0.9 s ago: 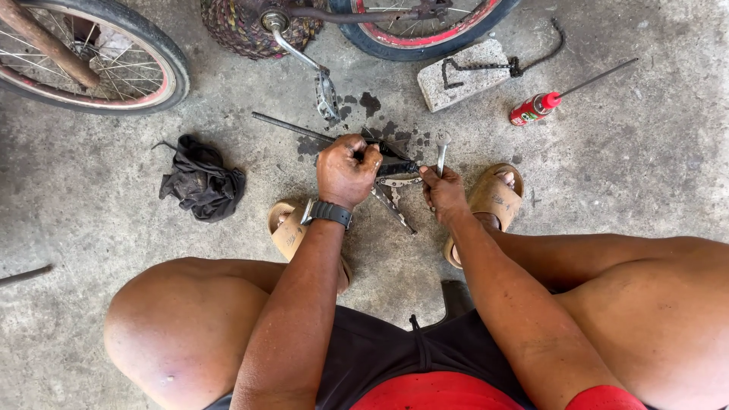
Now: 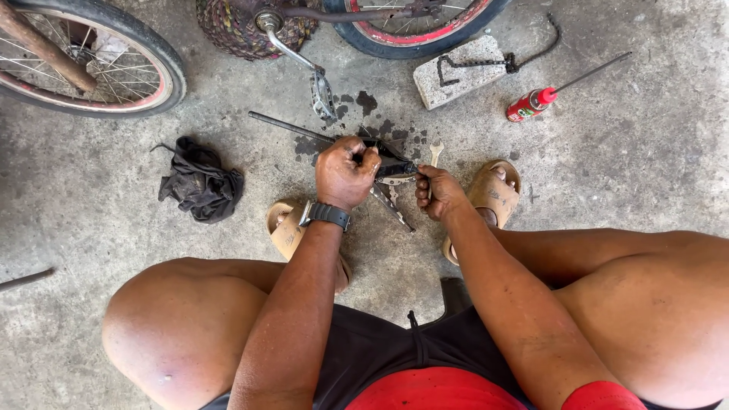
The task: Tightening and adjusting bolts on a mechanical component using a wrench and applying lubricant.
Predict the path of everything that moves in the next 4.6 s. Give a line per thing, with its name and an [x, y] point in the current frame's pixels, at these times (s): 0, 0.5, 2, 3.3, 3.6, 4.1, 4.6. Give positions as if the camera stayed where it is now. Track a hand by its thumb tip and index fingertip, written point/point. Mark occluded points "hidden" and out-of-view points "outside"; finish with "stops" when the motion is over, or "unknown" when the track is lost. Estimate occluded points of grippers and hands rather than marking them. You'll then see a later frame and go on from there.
silver open-end wrench: [434, 166] [435, 160] [430, 167] [413, 179] [423, 173] stops
right hand: [419, 163]/[418, 176] [422, 162]/[419, 177] [419, 155]/[416, 173] [405, 189]/[417, 189] [417, 175]/[412, 194] [411, 178]/[414, 187] [409, 176]/[414, 184]

